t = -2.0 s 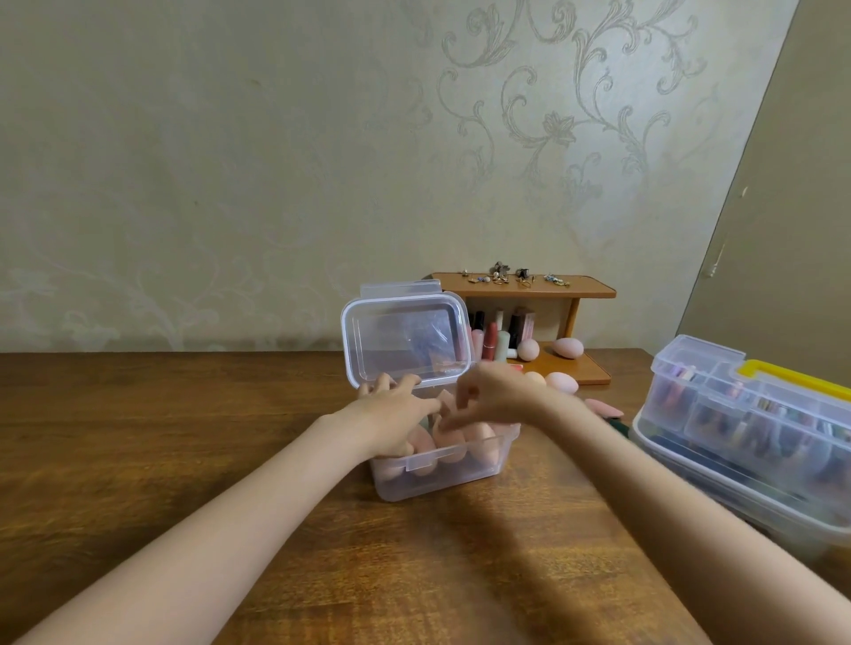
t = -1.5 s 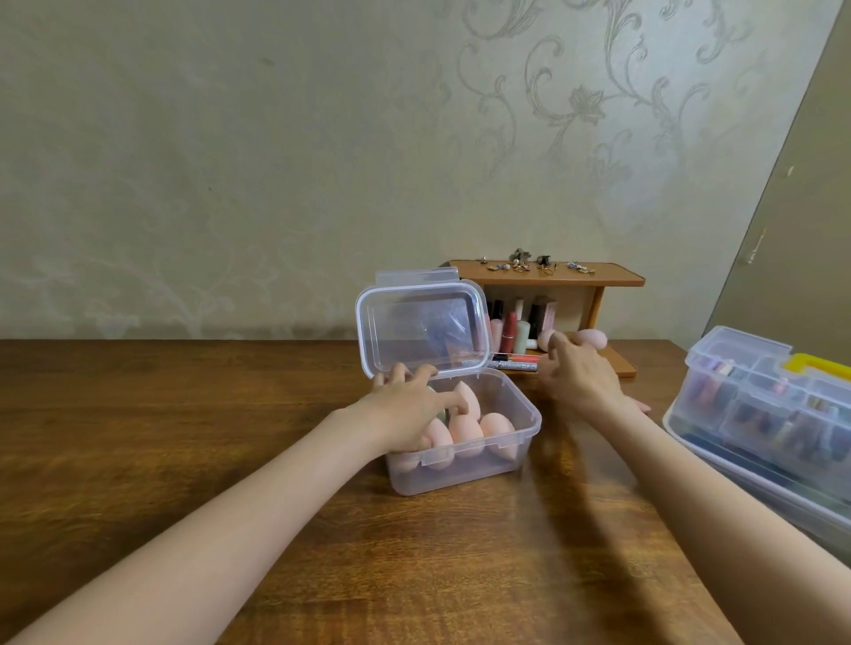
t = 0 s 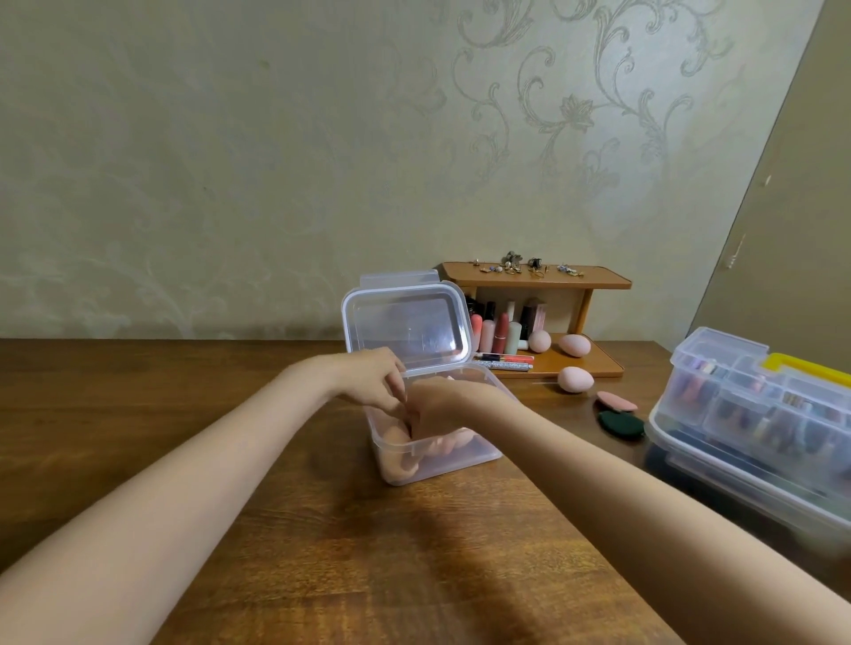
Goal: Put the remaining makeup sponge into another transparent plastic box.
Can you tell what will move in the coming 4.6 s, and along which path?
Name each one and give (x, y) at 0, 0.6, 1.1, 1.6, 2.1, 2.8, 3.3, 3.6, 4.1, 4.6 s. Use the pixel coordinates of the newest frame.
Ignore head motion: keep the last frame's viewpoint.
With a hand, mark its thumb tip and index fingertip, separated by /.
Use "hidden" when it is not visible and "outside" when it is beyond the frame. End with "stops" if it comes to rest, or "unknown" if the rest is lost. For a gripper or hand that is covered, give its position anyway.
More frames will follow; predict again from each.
pale pink egg-shaped makeup sponge: (574, 379) (539, 351) (505, 324) (438, 424) (437, 454) stops
peach-pink makeup sponge: (539, 342) (539, 342) (539, 342) (539, 342) (539, 342) (536, 337) (526, 311) (485, 364) (468, 430) (469, 452)
left hand: (409, 408)/(408, 408) (409, 438)/(413, 410) (412, 437)/(416, 401) (406, 432)/(430, 393) (410, 439)/(416, 413) (441, 427)/(428, 394) (447, 424)/(425, 394) (453, 426)/(466, 415) (447, 428)/(451, 425) (449, 426)/(467, 409)
right hand: (402, 443)/(406, 428) (544, 374)/(541, 367) (492, 329)/(482, 314) (447, 429)/(415, 424) (421, 436)/(411, 419) (537, 343)/(530, 330) (517, 309)/(542, 299) (475, 360)/(469, 372) (457, 425)/(453, 425) (465, 403)/(472, 412)

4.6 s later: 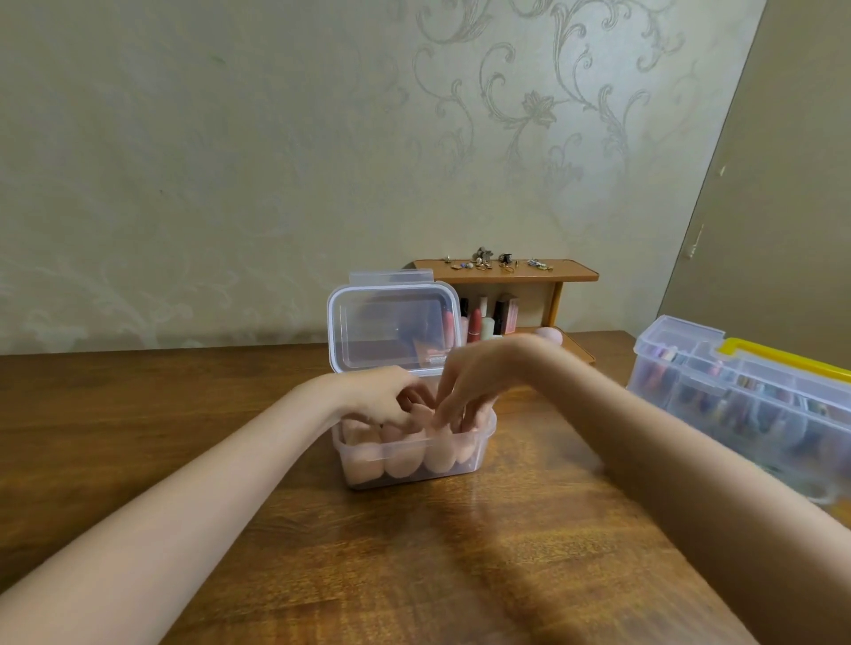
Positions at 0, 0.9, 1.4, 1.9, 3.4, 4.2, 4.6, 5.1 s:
clear lidded box of pink sponges: (414, 442) (414, 442) (414, 442) (414, 442) (401, 429) (402, 447) (403, 441) (375, 403)
pink egg-shaped makeup sponge: (548, 336) (524, 316) (470, 402) (460, 423) (454, 431) hidden hidden hidden
left hand: (421, 424)/(440, 407) (457, 401)/(452, 413) (458, 435)/(448, 415) (446, 425)/(446, 418) (337, 332)/(324, 320) (372, 375)/(385, 353) (391, 449)/(391, 425) (355, 412)/(361, 382)
right hand: (437, 401)/(445, 409) (523, 321)/(527, 315) (461, 410)/(451, 396) (454, 435)/(445, 417) (438, 372)/(456, 372) (427, 391)/(424, 395) (440, 453)/(428, 410) (415, 408)/(402, 380)

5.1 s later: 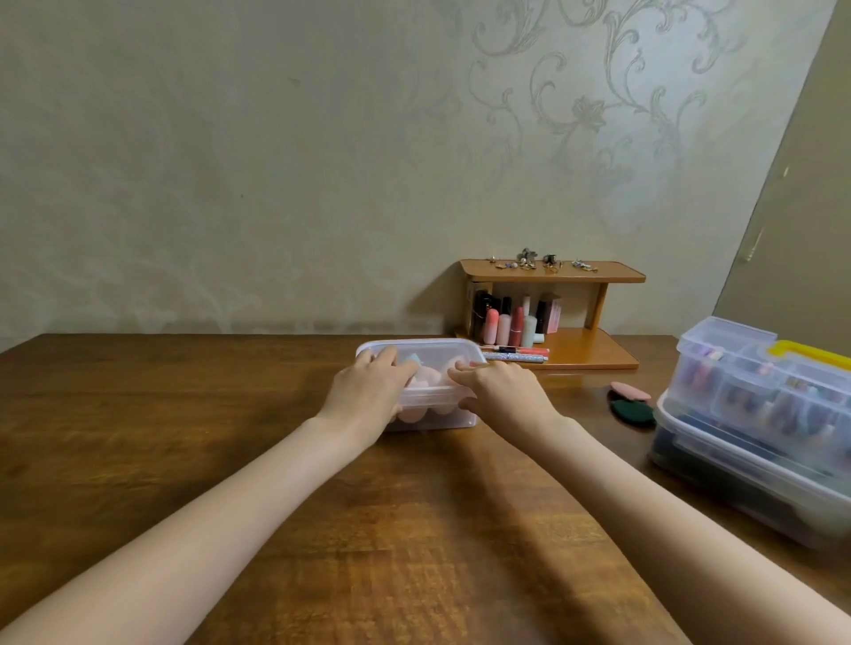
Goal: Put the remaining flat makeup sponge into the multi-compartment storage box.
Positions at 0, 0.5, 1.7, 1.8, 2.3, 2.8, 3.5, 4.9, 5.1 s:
clear lidded box of pink sponges: (425, 383) (415, 365) stops
multi-compartment box with yellow handle: (771, 395) (771, 395) (487, 444) (479, 438) (477, 442) (478, 450) (477, 444) (484, 456) (484, 456)
flat pink makeup puff: (629, 391) (629, 391) (629, 391) (629, 391) (629, 391) (618, 394) (603, 398) (571, 434) (573, 435)
flat dark green makeup puff: (632, 412) (632, 412) (632, 412) (632, 412) (632, 412) (632, 412) (632, 412) (632, 412) (619, 451)
left hand: (406, 392)/(412, 367) (511, 364)/(505, 328) (434, 454)/(462, 384) (417, 455)/(459, 381) (414, 455)/(459, 386) (444, 359)/(478, 311) (498, 372)/(523, 344) (563, 426)/(569, 426) (567, 425)/(571, 428)
right hand: (460, 393)/(448, 368) (518, 358)/(509, 331) (481, 467)/(459, 369) (495, 471)/(467, 370) (553, 469)/(521, 379) (617, 399)/(605, 387) (586, 407)/(591, 392) (616, 383)/(603, 382) (606, 439)/(603, 422)

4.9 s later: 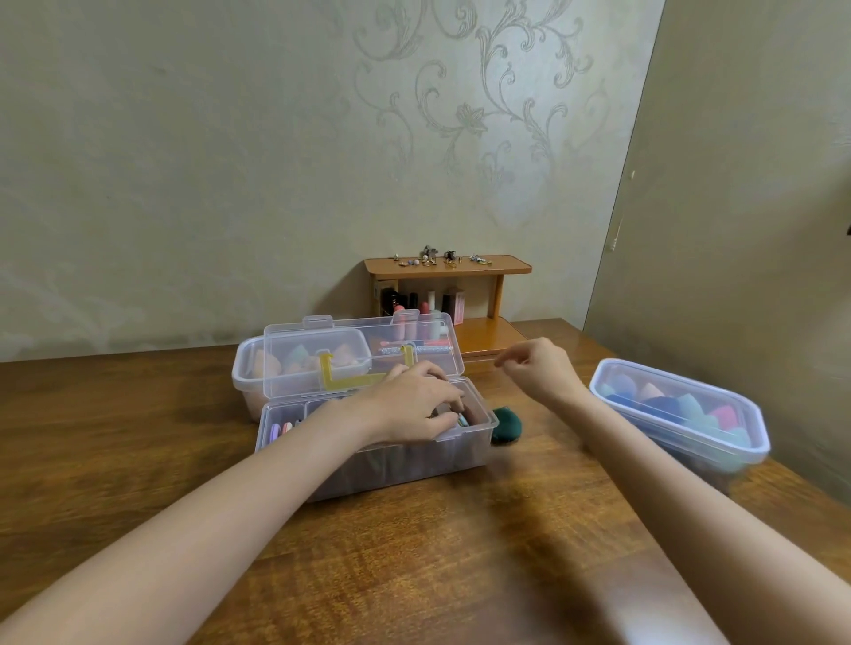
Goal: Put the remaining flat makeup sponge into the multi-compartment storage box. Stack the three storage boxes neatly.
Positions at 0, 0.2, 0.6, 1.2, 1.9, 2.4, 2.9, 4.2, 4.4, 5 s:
clear lidded box of blue sponges: (681, 420) (681, 420) (681, 420) (681, 420) (681, 420) (681, 420) (681, 420) (712, 435) (651, 407) (288, 325)
flat dark green makeup puff: (505, 426) (508, 423) (484, 363) (476, 406) (469, 417) (469, 417) hidden hidden hidden hidden
left hand: (456, 408)/(464, 408) (460, 407)/(466, 409) (469, 410)/(477, 412) (465, 412)/(461, 419) (397, 362)/(412, 347) (325, 299)/(322, 303) (324, 472)/(329, 438) (616, 397)/(590, 369) (573, 354)/(548, 349) (252, 309)/(219, 307)
right hand: (503, 365)/(493, 365) (500, 415)/(498, 401) (475, 364)/(478, 339) (463, 394)/(467, 386) (475, 337)/(471, 338) (449, 286)/(453, 307) (449, 447)/(425, 401) (646, 395)/(662, 389) (614, 383)/(627, 378) (346, 305)/(369, 294)

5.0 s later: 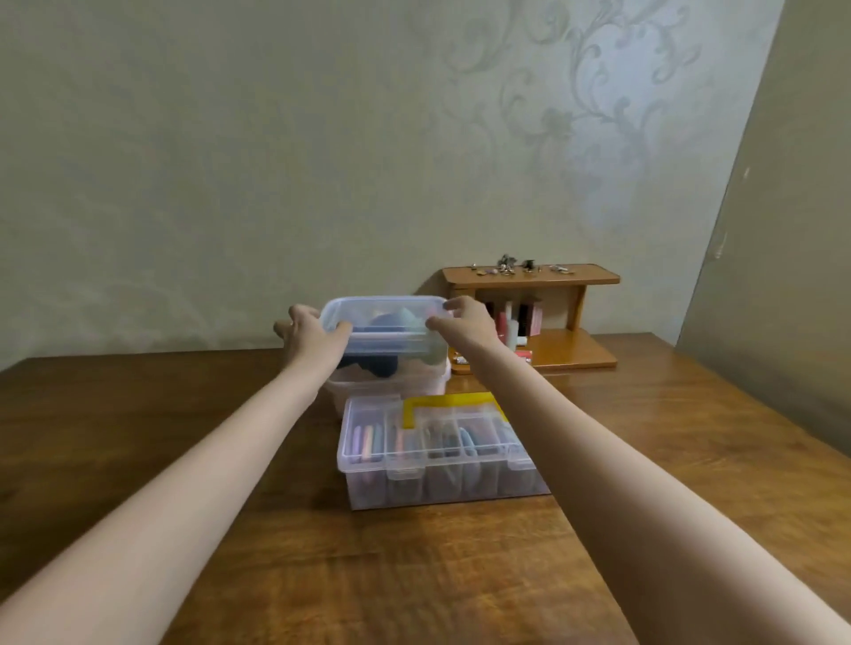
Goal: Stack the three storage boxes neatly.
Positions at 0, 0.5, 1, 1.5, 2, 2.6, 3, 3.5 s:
clear lidded box of pink sponges: (386, 386) (401, 327) (505, 427) (469, 410) (367, 333) (394, 301) stops
multi-compartment box with yellow handle: (443, 452) (443, 452) (443, 452) (436, 465) (353, 374) (381, 339) stops
clear lidded box of blue sponges: (387, 336) (397, 267) (509, 332) (475, 325) (365, 275) (395, 256) stops
left hand: (345, 317)/(316, 314) (348, 254)/(353, 273) (441, 294)/(432, 332) (372, 368)/(362, 380) (308, 313)/(309, 333) (345, 301)/(340, 317) (357, 278)/(343, 281) (360, 279)/(337, 281)
right hand: (430, 315)/(450, 304) (464, 229)/(444, 268) (597, 275)/(575, 332) (557, 366)/(535, 384) (434, 322)/(427, 333) (450, 308)/(436, 311) (433, 277)/(437, 294) (435, 275)/(446, 297)

